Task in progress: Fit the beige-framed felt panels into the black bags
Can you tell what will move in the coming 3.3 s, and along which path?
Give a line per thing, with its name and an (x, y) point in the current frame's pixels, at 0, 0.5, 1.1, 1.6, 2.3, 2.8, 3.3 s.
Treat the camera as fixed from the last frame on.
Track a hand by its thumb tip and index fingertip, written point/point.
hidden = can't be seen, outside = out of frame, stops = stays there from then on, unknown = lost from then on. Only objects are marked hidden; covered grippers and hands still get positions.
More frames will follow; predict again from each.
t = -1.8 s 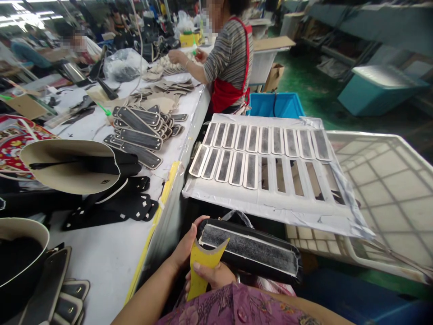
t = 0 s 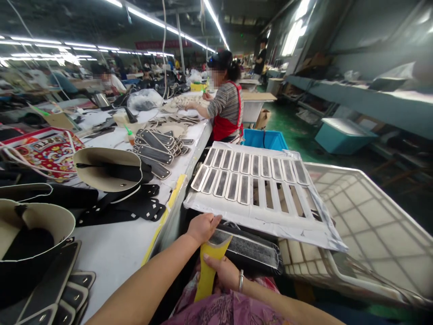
yellow plastic scraper: (210, 265) (213, 226) (185, 216) (203, 209) (207, 207) (210, 204) (190, 215)
black bag: (245, 253) (235, 255) (230, 243) (230, 248) (229, 249) (233, 245) (236, 240)
left hand: (217, 215)/(215, 223) (192, 242)/(196, 227) (193, 233)/(196, 220) (191, 241)/(197, 224) (191, 241)/(197, 224) (195, 232)/(200, 223) (199, 230)/(202, 221)
right hand: (205, 254)/(202, 265) (206, 219)/(208, 217) (179, 214)/(179, 212) (194, 201)/(197, 205) (198, 199)/(201, 202) (200, 197)/(203, 200) (182, 214)/(185, 209)

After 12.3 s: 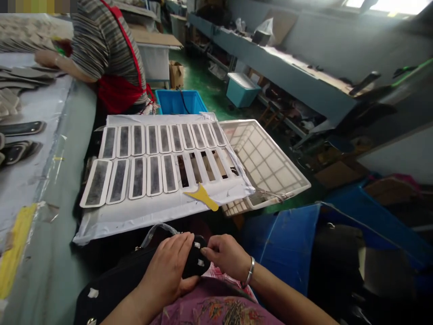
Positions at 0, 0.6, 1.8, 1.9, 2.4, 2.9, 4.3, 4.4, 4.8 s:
black bag: (139, 280) (141, 286) (151, 284) (140, 291) (132, 291) (131, 287) (134, 285) (138, 287) (134, 297)
black base panel with metal studs: (143, 282) (145, 285) (149, 276) (141, 280) (135, 285) (133, 283) (135, 276) (138, 277) (132, 286)
left hand: (190, 270)/(193, 238) (199, 267)/(195, 237) (150, 283)/(133, 249) (80, 299)/(75, 291) (65, 309)/outside (67, 308)/outside (71, 302)/(83, 281) (70, 303)/(82, 280) (106, 323)/(114, 271)
right hand: (204, 250)/(210, 259) (203, 250)/(211, 260) (200, 244)/(204, 223) (178, 264)/(179, 232) outside/(87, 285) (108, 322)/(86, 290) (126, 316)/(126, 257) (139, 309)/(138, 253) (143, 306)/(138, 261)

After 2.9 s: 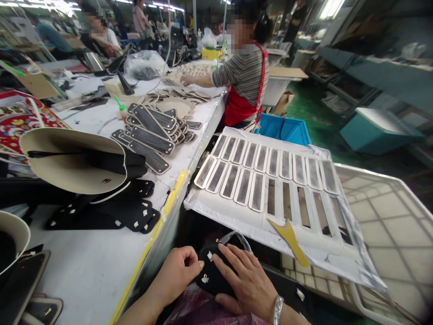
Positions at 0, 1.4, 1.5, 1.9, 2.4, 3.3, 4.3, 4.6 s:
black bag: (248, 289) (245, 287) (248, 293) (240, 298) (248, 303) (249, 291) (268, 319) (248, 308)
black base panel with metal studs: (250, 287) (247, 280) (249, 284) (240, 286) (248, 290) (252, 283) (268, 304) (250, 293)
left hand: (203, 261)/(195, 269) (207, 259)/(208, 248) (208, 260)/(209, 246) (215, 297)/(229, 258) (227, 315)/(238, 259) (217, 296)/(225, 254) outside/(248, 269) (218, 268)/(219, 252)
right hand: (219, 299)/(213, 257) (233, 309)/(237, 254) (243, 315)/(246, 258) (247, 316)/(248, 267) outside/(251, 265) (229, 278)/(238, 260) (303, 309)/(294, 294) (275, 296)/(269, 281)

